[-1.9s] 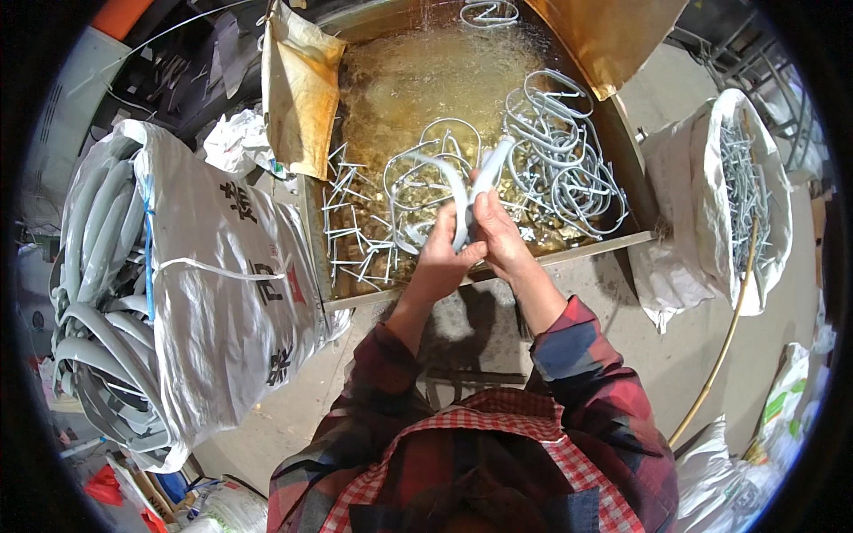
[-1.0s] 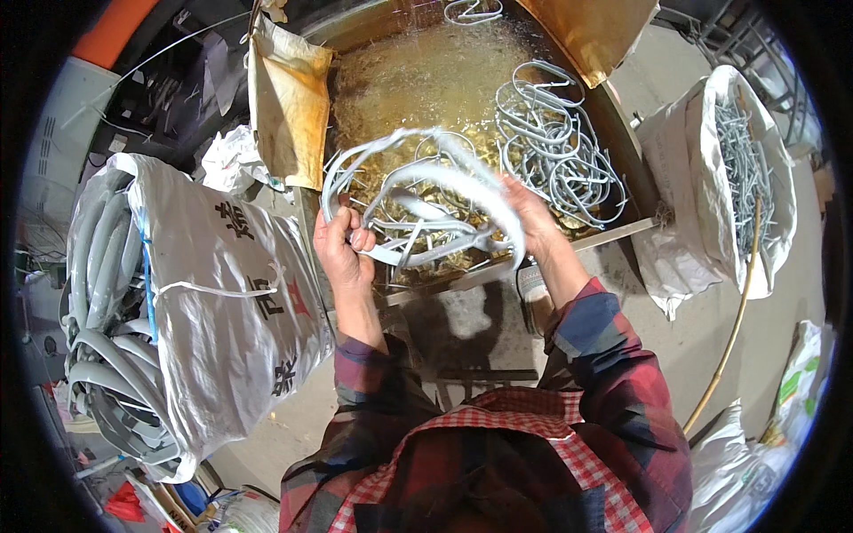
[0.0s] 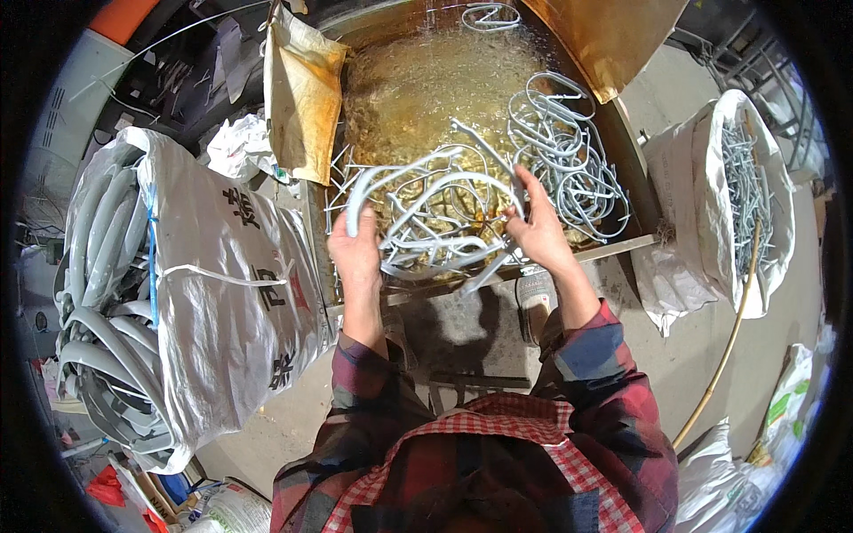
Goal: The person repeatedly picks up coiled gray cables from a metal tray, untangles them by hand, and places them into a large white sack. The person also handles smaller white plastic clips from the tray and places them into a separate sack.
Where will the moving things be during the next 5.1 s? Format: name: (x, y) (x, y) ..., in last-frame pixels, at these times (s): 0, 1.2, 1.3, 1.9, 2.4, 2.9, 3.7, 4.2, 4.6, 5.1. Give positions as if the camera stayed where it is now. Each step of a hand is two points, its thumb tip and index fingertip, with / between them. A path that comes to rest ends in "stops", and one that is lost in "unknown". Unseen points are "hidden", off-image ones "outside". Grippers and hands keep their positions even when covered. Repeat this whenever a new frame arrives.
bundle of curved gray plastic handles: (424, 211) (423, 209) (415, 215) (461, 202) (427, 171) (405, 170) (373, 169) (331, 181) (421, 159) (113, 233)
small gray plastic sprue: hidden hidden hidden hidden (464, 237) (417, 228) (439, 231) (459, 243) hidden hidden
left hand: (370, 209)/(372, 208) (453, 250)/(454, 222) (447, 261)/(454, 233) (463, 258)/(417, 192) (419, 214)/(405, 205) (399, 214)/(398, 210) (359, 217)/(338, 203) (343, 213)/(348, 227) (414, 224)/(404, 209) (192, 512)/(111, 480)
right hand: (498, 223)/(518, 169) (466, 204)/(468, 183) (475, 214)/(478, 169) (503, 203)/(488, 175) (471, 189)/(483, 185) (459, 193)/(466, 169) (444, 221)/(425, 243) (472, 250)/(467, 224) (747, 221)/(777, 187) (114, 293)/(97, 220)

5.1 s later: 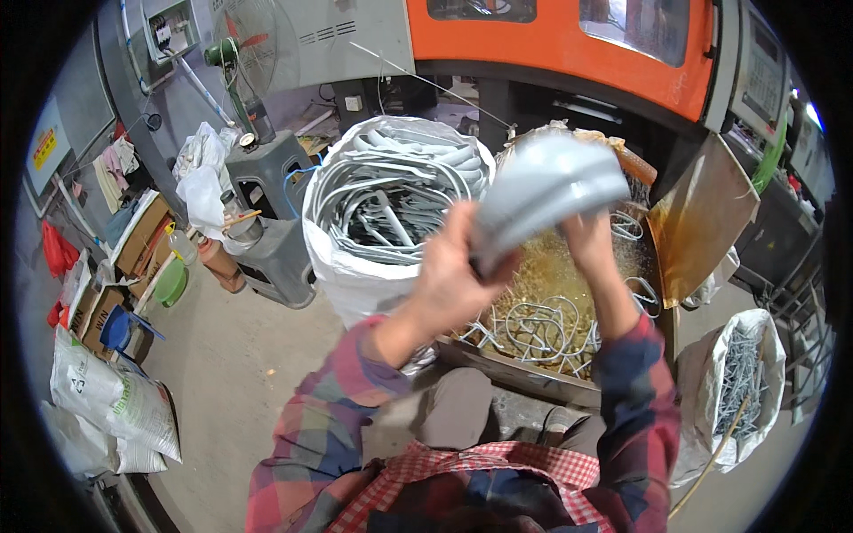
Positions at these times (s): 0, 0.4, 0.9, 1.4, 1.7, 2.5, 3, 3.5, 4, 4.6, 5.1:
bundle of curved gray plastic handles: (544, 187) (380, 121) (387, 159) (383, 165) stops
bundle of curved gray plastic handles: (533, 330) (533, 330) (533, 330) (533, 330) (533, 330) (538, 338) (545, 316) (537, 309) (546, 314) (563, 318) (563, 295)
left hand: (515, 256)/(490, 208) (384, 176)/(350, 159) (394, 212)/(363, 193) (374, 203)/(358, 180) (518, 321)/(516, 311) (525, 315)/(524, 321) (541, 303)/(544, 305) (541, 300)/(540, 296) (546, 304)/(546, 300) (558, 314)/(551, 315) (546, 286)/(551, 290)
right hand: (553, 199)/(558, 182) (404, 119)/(407, 105) (407, 45)/(406, 39) (470, 30)/(446, 50) (625, 252)/(622, 261) (568, 333)/(569, 335) (551, 340)/(554, 330) (583, 323)/(606, 335) (577, 344)/(586, 350) (568, 332)/(566, 322) (584, 311)/(589, 305)

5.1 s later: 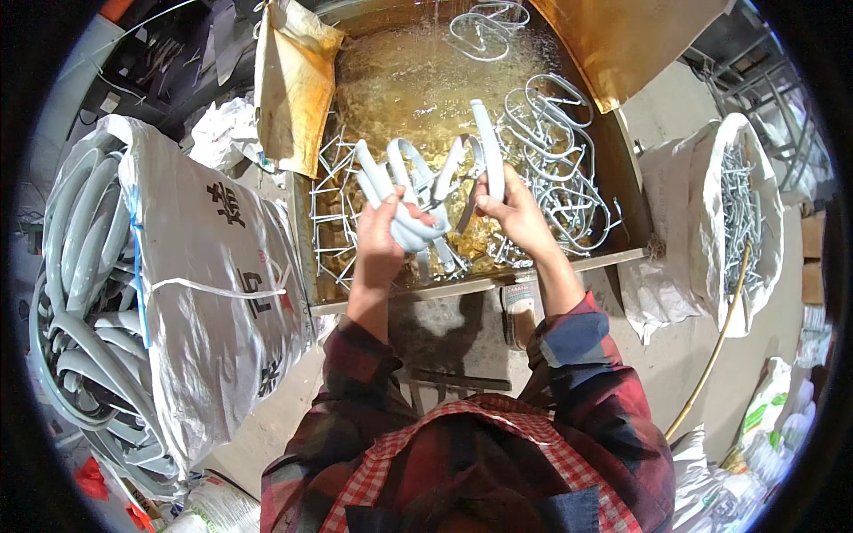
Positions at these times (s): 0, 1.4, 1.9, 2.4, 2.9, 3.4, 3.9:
bundle of curved gray plastic handles: (426, 193) (414, 241) (339, 222) (410, 195) (414, 192) (416, 193) (418, 203)
left hand: (389, 196)/(404, 190) (330, 237)/(367, 217) (326, 200)/(328, 188) (439, 227)/(432, 200) (429, 239)/(433, 218) (435, 230)/(439, 214) (439, 238)/(434, 221)
right hand: (476, 197)/(481, 182) (475, 217)/(455, 202) (546, 181)/(555, 173) (444, 241)/(463, 197) (447, 220)/(456, 195) (447, 218)/(458, 199) (469, 196)/(480, 194)

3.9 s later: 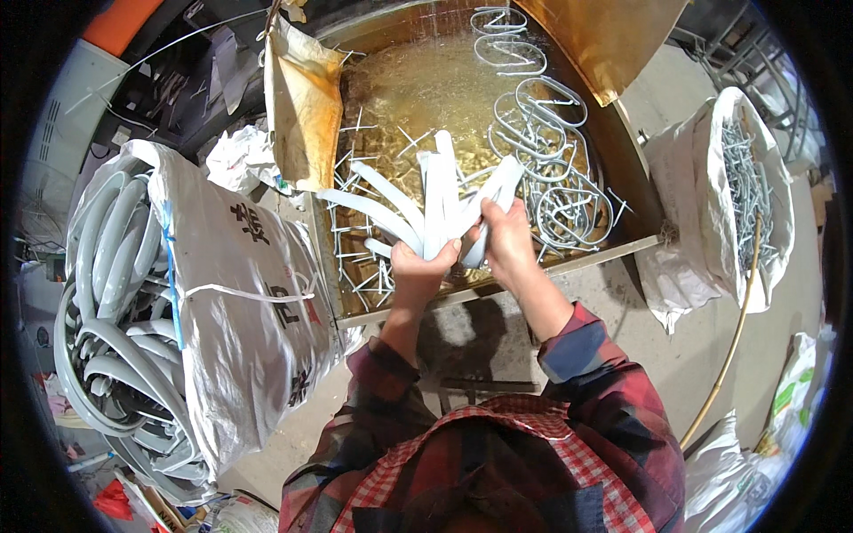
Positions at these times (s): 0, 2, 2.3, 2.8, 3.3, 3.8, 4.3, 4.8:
bundle of curved gray plastic handles: (433, 211) (399, 211) (397, 216) (403, 216) (431, 212) (436, 208) (435, 207) (460, 196)
left hand: (455, 241)/(449, 226) (440, 258)/(432, 252) (436, 260)/(437, 249) (437, 254)/(438, 245) (472, 262)/(463, 239) (461, 248)/(459, 234) (425, 228)/(434, 220) (468, 245)/(469, 231)
right hand: (481, 198)/(491, 196) (495, 198)/(507, 180) (466, 238)/(491, 206) (486, 222)/(518, 186) (481, 243)/(467, 207) (475, 222)/(467, 205) (485, 207)/(485, 200) (495, 226)/(494, 205)

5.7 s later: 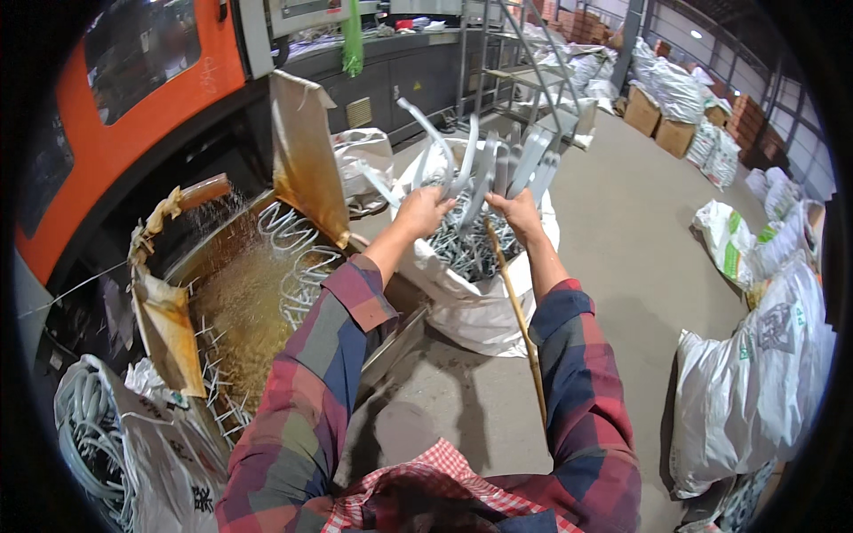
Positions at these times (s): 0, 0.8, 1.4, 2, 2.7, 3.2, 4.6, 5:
bundle of curved gray plastic handles: (477, 167) (484, 192) (467, 249) (410, 330) (288, 386) (274, 440) (55, 395) (62, 412)
left hand: (455, 209)/(444, 207) (445, 229)/(447, 219) (441, 310)/(465, 293) (391, 374)/(415, 356) (331, 439)/(332, 418) (314, 490)/(309, 463) unknown
right hand: (488, 201)/(491, 196) (534, 211)/(537, 204) (489, 288)/(487, 285) (418, 390)/(419, 395) (329, 449)/(316, 410) (292, 462)/(290, 457) (88, 408)/(80, 372) (59, 398)/(50, 386)

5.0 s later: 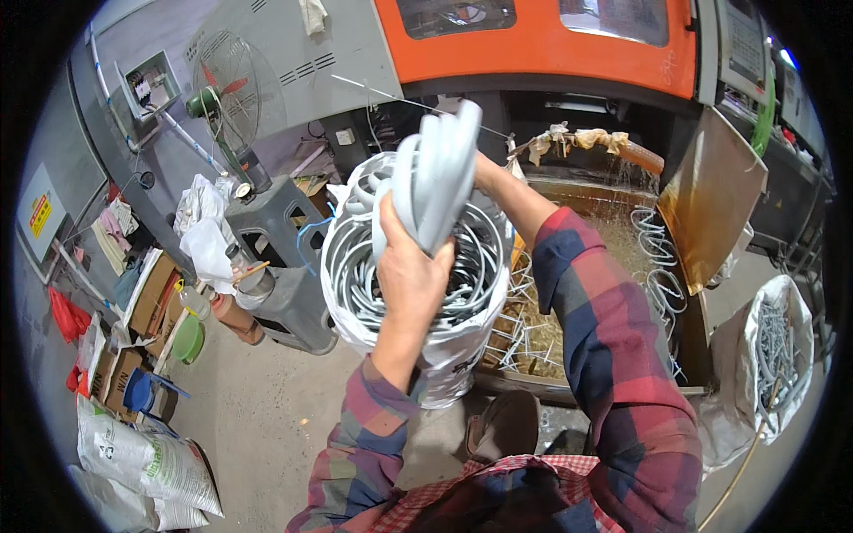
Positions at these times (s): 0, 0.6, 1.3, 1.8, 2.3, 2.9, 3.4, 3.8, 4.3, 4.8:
bundle of curved gray plastic handles: (433, 173) (408, 214) (394, 238) (403, 220) (403, 234) stops
tangled bunch of gray plastic handles: (656, 348) (656, 348) (656, 348) (656, 348) (656, 348) (656, 348) (636, 359) (636, 366) (622, 358) (600, 332)
left hand: (439, 236)/(378, 187) (426, 254)/(363, 218) (420, 282)/(362, 229) (411, 255)/(374, 201) (387, 263)/(367, 208) (573, 368)/(577, 356) (599, 385)/(599, 374) (592, 399)/(595, 387) (598, 395)/(602, 380) (587, 330)/(586, 335)
right hand: (425, 161)/(417, 142) (382, 168)/(382, 153) (366, 207)/(370, 178) (410, 182)/(427, 165) (389, 190)/(408, 156) (587, 388)/(589, 377) (658, 366)/(667, 360) (644, 361)/(663, 347) (633, 355)/(632, 359) (597, 360)/(599, 347)

